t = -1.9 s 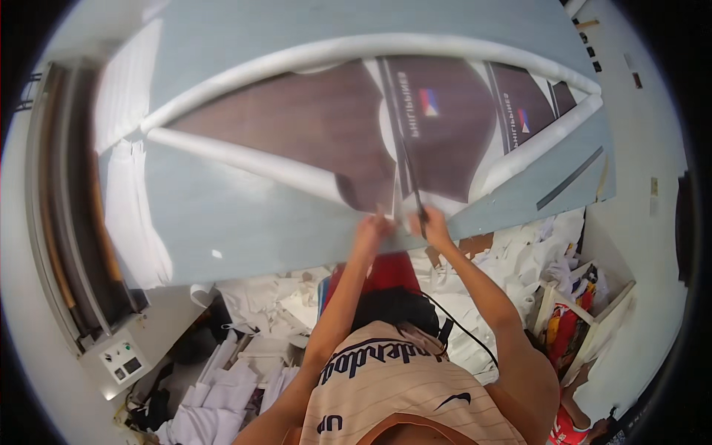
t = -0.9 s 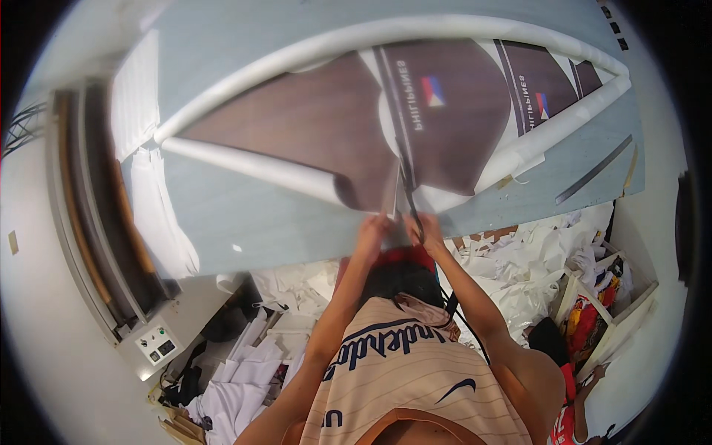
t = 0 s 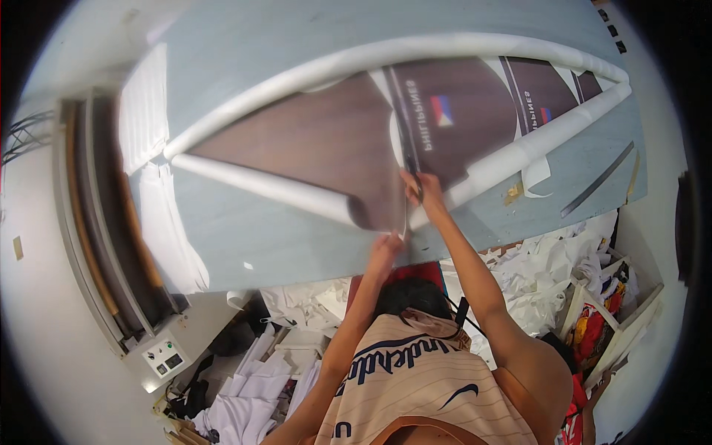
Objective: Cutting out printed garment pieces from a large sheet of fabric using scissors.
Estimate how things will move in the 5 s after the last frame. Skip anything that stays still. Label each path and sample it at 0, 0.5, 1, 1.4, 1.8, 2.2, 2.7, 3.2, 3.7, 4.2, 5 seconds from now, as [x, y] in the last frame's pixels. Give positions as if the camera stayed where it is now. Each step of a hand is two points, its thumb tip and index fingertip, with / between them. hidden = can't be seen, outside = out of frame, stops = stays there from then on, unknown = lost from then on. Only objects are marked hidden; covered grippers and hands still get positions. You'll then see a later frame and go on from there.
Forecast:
long black scissors: [409, 158] [409, 122] [391, 108] [391, 99] [408, 98] [403, 87] [404, 62] [395, 53] [362, 58] [336, 62] [323, 54]
large white sheet with printed sleeve patterns: [434, 122] [442, 113] [444, 104] [447, 87] [450, 80] [441, 74] [437, 72] [442, 82] [442, 85] [439, 83] [438, 73]
large brown printed shirt body panel: [311, 145] [310, 148] [297, 142] [285, 141] [307, 125] [303, 126] [302, 123] [306, 120] [302, 119] [298, 123] [288, 115]
left hand: [394, 231]/[401, 233] [394, 232]/[401, 235] [381, 240]/[382, 249] [348, 71]/[349, 65] [378, 78]/[363, 71] [384, 106]/[380, 104] [380, 105]/[378, 104] [382, 105]/[379, 103] [383, 104]/[380, 103] [384, 105]/[379, 103] [356, 104]/[343, 110]
right hand: [403, 171]/[408, 189] [402, 132]/[415, 147] [390, 122]/[407, 138] [395, 113]/[412, 132] [405, 111]/[421, 127] [408, 103]/[426, 116] [421, 66]/[441, 73] [415, 58]/[430, 52] [371, 61]/[394, 60] [343, 67]/[368, 67] [334, 56]/[353, 49]

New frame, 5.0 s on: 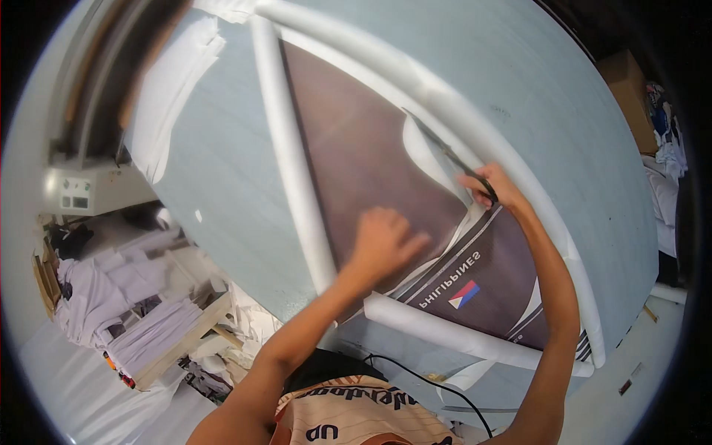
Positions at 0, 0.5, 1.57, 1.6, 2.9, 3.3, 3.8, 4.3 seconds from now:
long black scissors: [456, 161] [449, 150] [362, 78] [358, 76] [327, 78] [458, 405] outside outside
large white sheet with printed sleeve patterns: [495, 256] [502, 255] [502, 231] stops
large brown printed shirt body panel: [362, 167] [343, 182] [316, 163] [316, 161] [294, 205] [273, 241] [241, 280] [264, 248]
left hand: [419, 240]/[405, 230] [293, 200]/[273, 179] [265, 204]/[249, 182] [265, 204]/[249, 182] [233, 229]/[227, 213] [189, 242]/[189, 231] [207, 349]/[216, 314] [252, 278]/[255, 261]
right hand: [460, 178]/[479, 195] [456, 168]/[477, 183] [360, 89]/[387, 104] [356, 85]/[383, 100] [323, 114]/[343, 139] [433, 422]/[426, 433] outside outside

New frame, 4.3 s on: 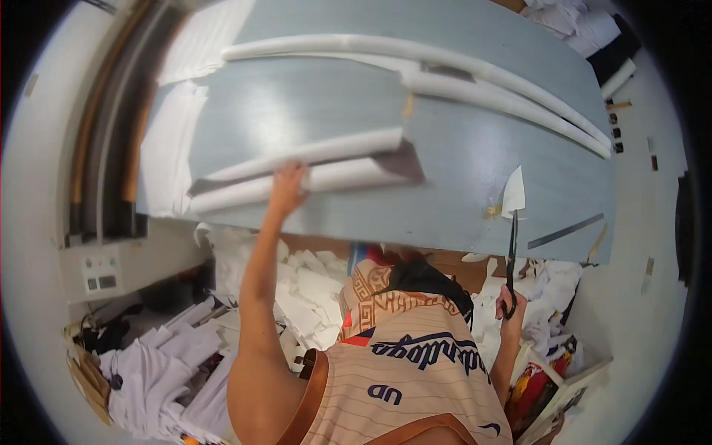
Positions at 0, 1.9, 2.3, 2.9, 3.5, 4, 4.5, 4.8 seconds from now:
long black scissors: [511, 267] [524, 393] [519, 388] [570, 311] [568, 317] [595, 265] [610, 194] [615, 163]
large white sheet with printed sleeve patterns: [451, 78] [451, 78] [451, 78] [451, 78] [451, 78] [515, 95] [514, 119] [519, 129]
large brown printed shirt body panel: [306, 172] [670, 310] hidden hidden hidden hidden hidden hidden
pointed white offcut: [513, 194] [513, 194] [513, 194] [512, 203] [536, 232] hidden hidden hidden
left hand: [308, 191]/[306, 163] [624, 349]/[631, 331] [560, 302]/[563, 290] [508, 228]/[506, 200] [527, 272]/[536, 253] [540, 115]/[534, 98] [541, 124]/[530, 123] [556, 144]/[546, 141]
right hand: [504, 287]/[502, 302] [516, 395]/[508, 397] [520, 381]/[513, 384] [564, 313]/[555, 321] [559, 321]/[553, 329] [588, 266]/[585, 274] [604, 198]/[603, 205] [609, 171]/[608, 170]

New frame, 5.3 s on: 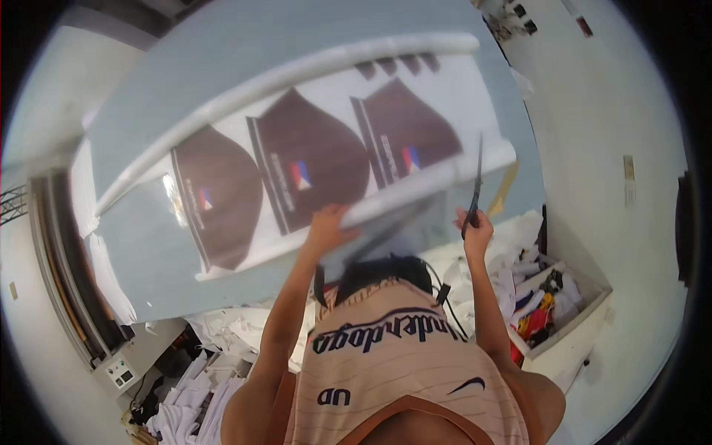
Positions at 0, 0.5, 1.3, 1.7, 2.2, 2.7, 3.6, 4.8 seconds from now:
long black scissors: [476, 195] [433, 221] [507, 280] [548, 244] [524, 166] [492, 192] [347, 305] [256, 288]
large white sheet with printed sleeve patterns: [317, 150] [354, 250] [340, 254] [342, 188] [423, 149] [372, 198] [267, 243] [173, 281]
long metal ruler: [395, 228] [402, 235] [481, 280] [525, 224] [498, 159] [499, 161] [491, 172] [491, 172]
left hand: [353, 225]/[342, 206] [358, 235]/[342, 207] [391, 282]/[393, 258] [454, 261]/[457, 232] [456, 239]/[463, 227] [363, 252]/[340, 252] [241, 276]/[229, 272] [235, 283]/[234, 279]
right hand: [460, 210]/[461, 214] [419, 215]/[441, 233] [483, 277]/[484, 284] [516, 239]/[521, 240] [498, 164]/[502, 170] [482, 210]/[486, 212] [354, 318]/[366, 316] [259, 300]/[269, 298]

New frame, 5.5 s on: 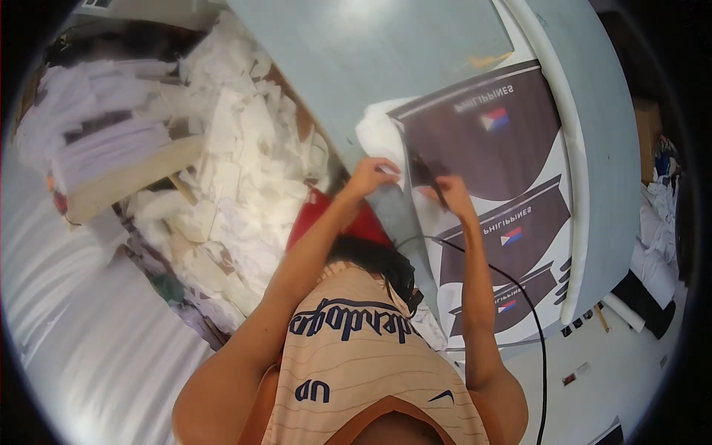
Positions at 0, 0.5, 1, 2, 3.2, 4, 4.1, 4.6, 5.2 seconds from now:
long black scissors: [426, 176] [406, 154] [370, 171] [379, 120] outside [385, 280] [388, 271] [397, 267] [409, 258]
large white sheet with printed sleeve patterns: [506, 206] [512, 205] [513, 186] [501, 205] [511, 259] [507, 229] [506, 232] stops
curved white offcut: [378, 136] [362, 137] [361, 136] hidden [338, 146] stops
left hand: [395, 179]/[396, 173] [364, 172]/[364, 167] [396, 107]/[390, 99] [384, 109]/[380, 111] [420, 210]/[433, 187] [413, 226]/[399, 227] [418, 229]/[405, 230] [418, 238]/[409, 234] [419, 240]/[411, 237]
right hand: [420, 190]/[435, 197] [401, 186]/[429, 190] [354, 178]/[348, 194] [362, 115]/[348, 132] outside [367, 285]/[355, 293] [370, 277]/[355, 282] [377, 271]/[363, 277] [394, 263]/[385, 262]

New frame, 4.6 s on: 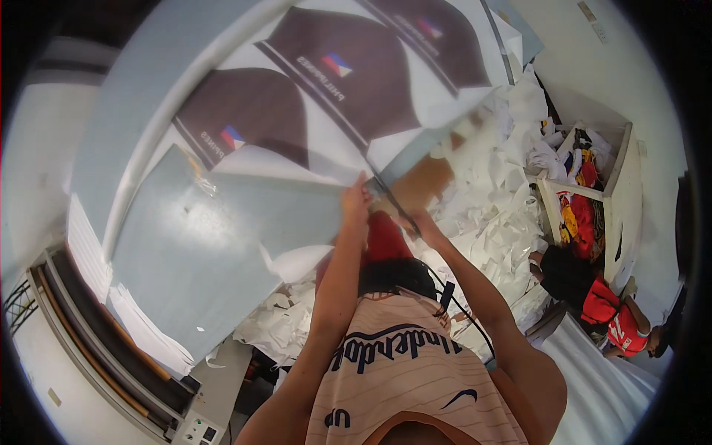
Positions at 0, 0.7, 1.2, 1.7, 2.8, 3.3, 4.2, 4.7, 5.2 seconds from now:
long black scissors: [389, 195] [383, 178] [351, 139] [325, 110] [295, 107] [236, 19] [289, 25] [279, 22] [223, 40]
large white sheet with printed sleeve patterns: [328, 78] [326, 81] [320, 73] [308, 61] [255, 62] [254, 44] [248, 50] [252, 53] [241, 60]
left hand: [362, 172]/[360, 183] [362, 172]/[360, 182] [361, 174]/[359, 181] [362, 174]/[360, 182] [314, 182]/[325, 200] [306, 159]/[267, 174] [311, 186]/[300, 191] [315, 185]/[309, 188] [312, 190]/[308, 192]
right hand: [393, 219]/[407, 228] [390, 195]/[392, 204] [343, 150]/[362, 158] [315, 120]/[337, 128] [299, 126]/[323, 129] [248, 33]/[266, 21] [300, 23]/[319, 23] [283, 25]/[299, 23] [236, 36]/[252, 30]

